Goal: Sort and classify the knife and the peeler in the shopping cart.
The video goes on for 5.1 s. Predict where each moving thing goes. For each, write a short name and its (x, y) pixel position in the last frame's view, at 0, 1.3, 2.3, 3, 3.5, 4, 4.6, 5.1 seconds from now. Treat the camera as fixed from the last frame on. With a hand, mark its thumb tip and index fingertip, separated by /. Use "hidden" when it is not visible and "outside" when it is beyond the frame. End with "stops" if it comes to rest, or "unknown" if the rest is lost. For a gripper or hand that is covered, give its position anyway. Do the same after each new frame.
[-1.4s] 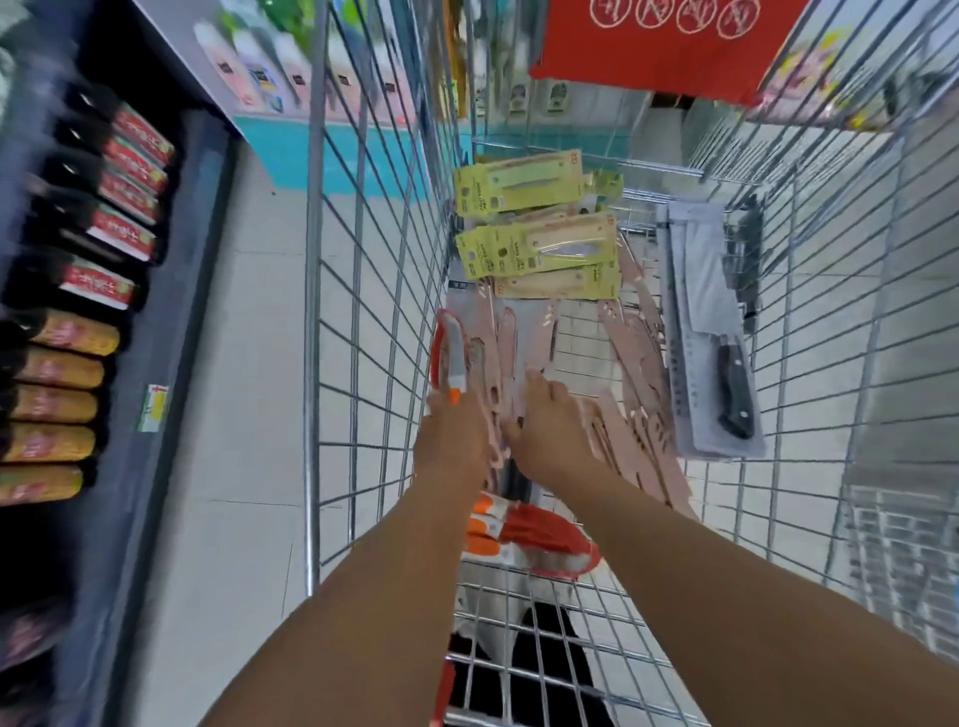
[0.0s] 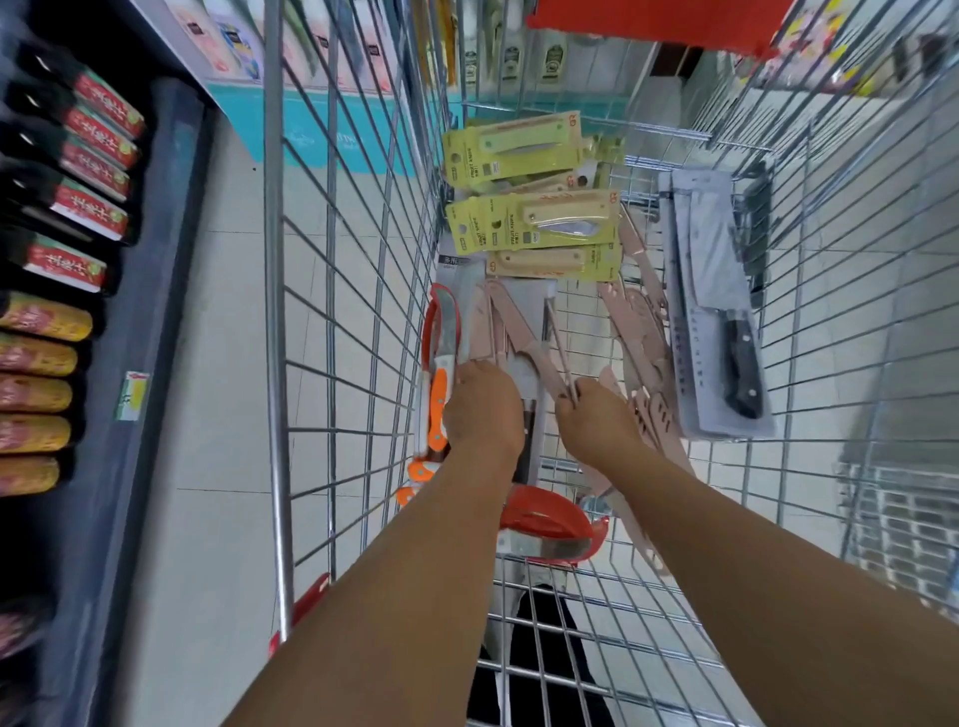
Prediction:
orange-handled curved knife with red sheath: (435, 367) (435, 367) (441, 366) (510, 374) (511, 363) (515, 351) (533, 389) (489, 515)
orange-handled curved knife with red-edged blade: (445, 367) (445, 367) (454, 361) (516, 372) (528, 378) (551, 377) (549, 401) (488, 538)
bunch of pink sheathed fruit knives: (524, 352) (637, 452) (640, 462) stops
left hand: (492, 390)/(475, 369) (629, 527)/(629, 456) (453, 414)/(420, 380) (466, 419)/(446, 373) (498, 423)/(480, 392) (503, 402)/(479, 378) (490, 414)/(504, 368) (484, 537)/(459, 466)
right hand: (563, 395)/(568, 407) (675, 511)/(693, 459) (492, 429)/(485, 411) (559, 378)/(550, 351) (543, 426)/(531, 404) (573, 399)/(555, 394) (567, 412)/(563, 325) (502, 524)/(505, 502)

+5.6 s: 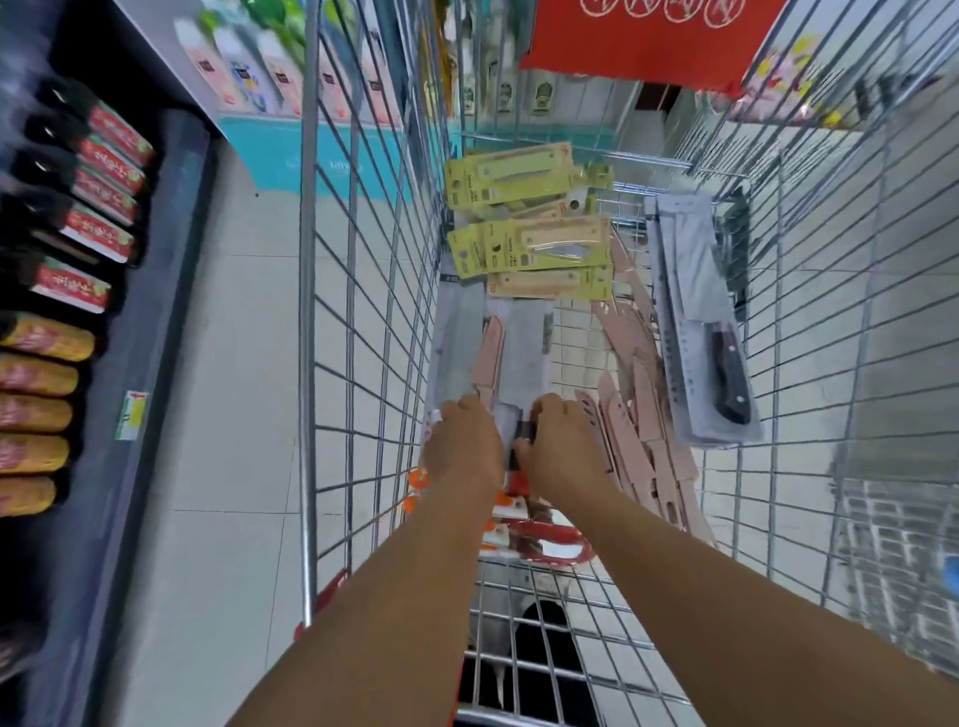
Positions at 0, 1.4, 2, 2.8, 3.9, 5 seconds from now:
pink sheathed fruit knife: (487, 372) (584, 360) (643, 408) hidden hidden hidden
pink sheathed fruit knife: (631, 270) (631, 270) (631, 270) (621, 269) (639, 274) (661, 327)
left hand: (478, 429)/(468, 408) (551, 395)/(550, 408) (623, 445)/(616, 442) (613, 329)/(615, 306) (629, 307)/(612, 336) (622, 374)/(637, 402)
right hand: (523, 442)/(532, 418) (648, 402)/(632, 418) (663, 439)/(663, 428) (640, 299)/(638, 284) (651, 313)/(654, 329) (695, 371)/(696, 387)

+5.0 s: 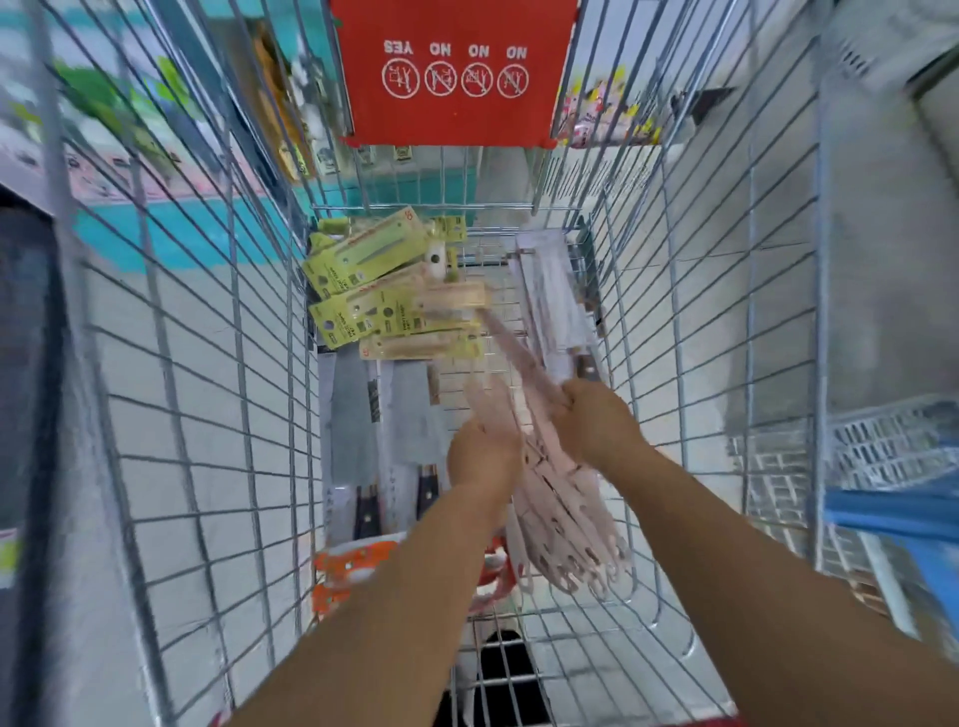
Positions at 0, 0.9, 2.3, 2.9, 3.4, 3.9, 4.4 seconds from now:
pink sheathed fruit knife: (524, 363) (526, 372) (500, 373) (532, 397) stops
left hand: (497, 415)/(517, 437) (488, 442)/(485, 391) (447, 437)/(429, 389) (431, 478)/(430, 452) (363, 496)/(346, 466) (358, 511)/(357, 506) (408, 547)/(407, 544)
right hand: (556, 401)/(559, 415) (525, 411)/(522, 365) (488, 335)/(485, 344) (524, 463)/(515, 466) (421, 489)/(428, 461) (420, 521)/(441, 507) (427, 526)/(450, 505)

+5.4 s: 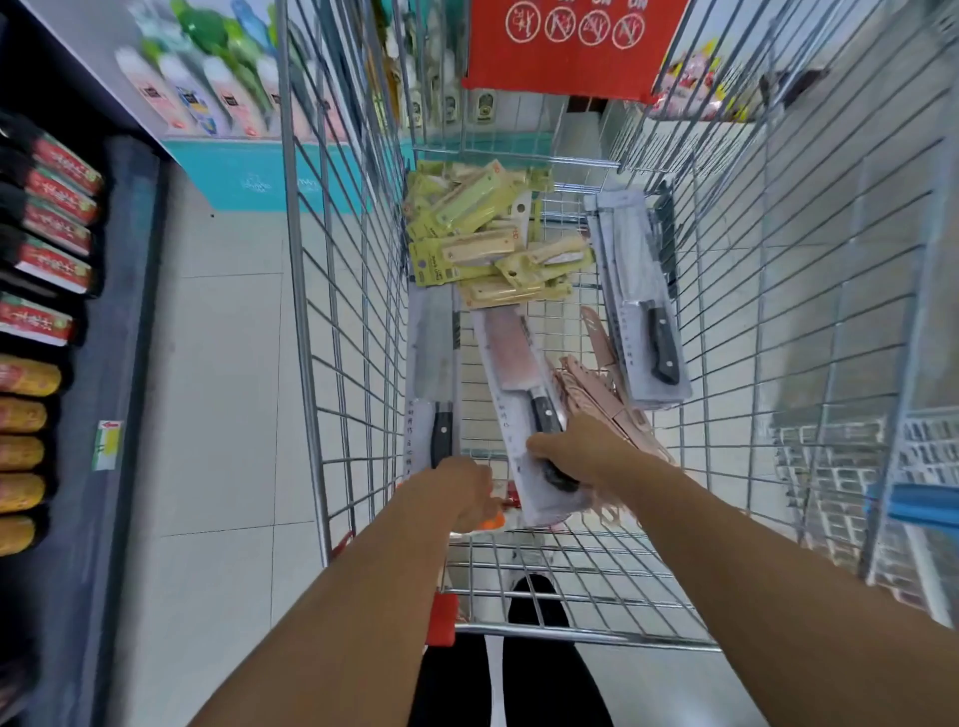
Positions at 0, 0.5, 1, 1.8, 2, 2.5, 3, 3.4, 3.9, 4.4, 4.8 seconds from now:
packaged black-handled cleaver: (526, 397) (557, 419) (601, 353) (642, 275) (636, 270) (644, 303) stops
packaged black-handled chef's knife: (435, 382) (435, 382) (435, 382) (435, 382) (435, 382) (435, 382) (435, 386) (432, 388) (430, 392) (460, 411) (483, 443)
left hand: (501, 504)/(477, 493) (498, 435)/(494, 425) (590, 382)/(589, 367) (627, 345)/(635, 314) (583, 342)/(595, 304) (461, 455)/(453, 426) (436, 506)/(430, 460) (454, 509)/(445, 471) (444, 559)/(440, 512) (443, 466)/(417, 457) (464, 465)/(464, 454)
right hand: (531, 448)/(542, 456) (572, 457)/(582, 456) (633, 422)/(642, 362) (649, 340)/(679, 285) (620, 312)/(653, 276) (457, 427)/(469, 404) (451, 448)/(456, 435) (436, 452)/(450, 454) (428, 427)/(426, 430) (470, 443)/(460, 444) (498, 475)/(495, 488)

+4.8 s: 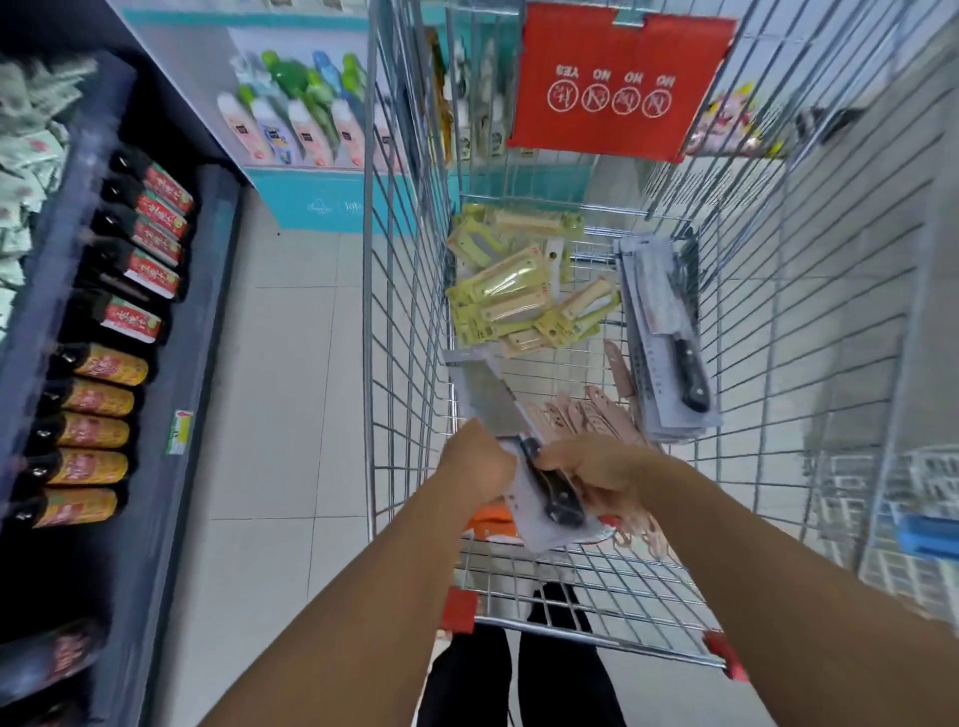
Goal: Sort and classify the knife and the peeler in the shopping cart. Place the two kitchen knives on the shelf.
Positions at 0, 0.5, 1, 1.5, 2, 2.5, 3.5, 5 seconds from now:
packaged black-handled cleaver: (671, 333) (671, 333) (672, 328) (673, 323) (667, 327) (669, 331) (758, 220) hidden
packaged black-handled chef's knife: (517, 442) (599, 374) (662, 310) (632, 320) (625, 327) (625, 317) (639, 213) hidden
left hand: (501, 458)/(500, 450) (590, 389)/(582, 379) (661, 349)/(669, 335) (655, 370)/(644, 349) (651, 382)/(615, 343) (631, 368)/(611, 328) (659, 396)/(610, 268) unknown
right hand: (530, 468)/(528, 478) (600, 392)/(607, 366) (680, 340)/(697, 314) (677, 356)/(678, 339) (660, 365)/(695, 326) (661, 366)/(691, 327) (766, 343)/(823, 204) unknown

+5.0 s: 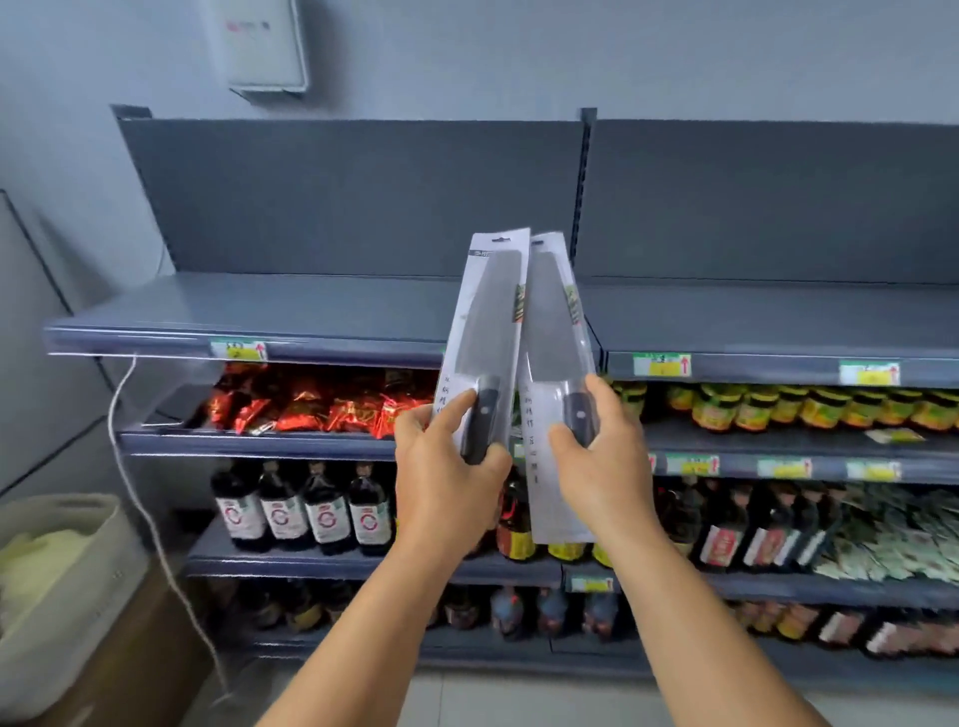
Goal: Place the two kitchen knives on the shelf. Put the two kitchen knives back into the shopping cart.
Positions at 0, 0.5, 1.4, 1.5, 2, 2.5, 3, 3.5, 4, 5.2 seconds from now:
packaged black-handled cleaver: (557, 382) (382, 337) (212, 282) (208, 285) (185, 294) (186, 294) (186, 294) hidden hidden hidden
packaged black-handled chef's knife: (485, 364) (300, 320) (143, 251) (134, 249) (127, 268) (110, 262) (133, 271) hidden hidden hidden
left hand: (497, 438)/(472, 382) (334, 384)/(301, 347) (173, 294)/(179, 281) (170, 296)/(170, 284) (156, 303)/(151, 306) (183, 289)/(182, 292) (326, 337)/(337, 317) (586, 538)/(598, 514) outside unknown
right hand: (559, 416)/(592, 364) (387, 361)/(407, 319) (206, 289)/(220, 284) (201, 292)/(211, 292) (176, 303)/(198, 301) (194, 279)/(211, 278) (335, 336)/(364, 312) (611, 535)/(645, 517) outside unknown

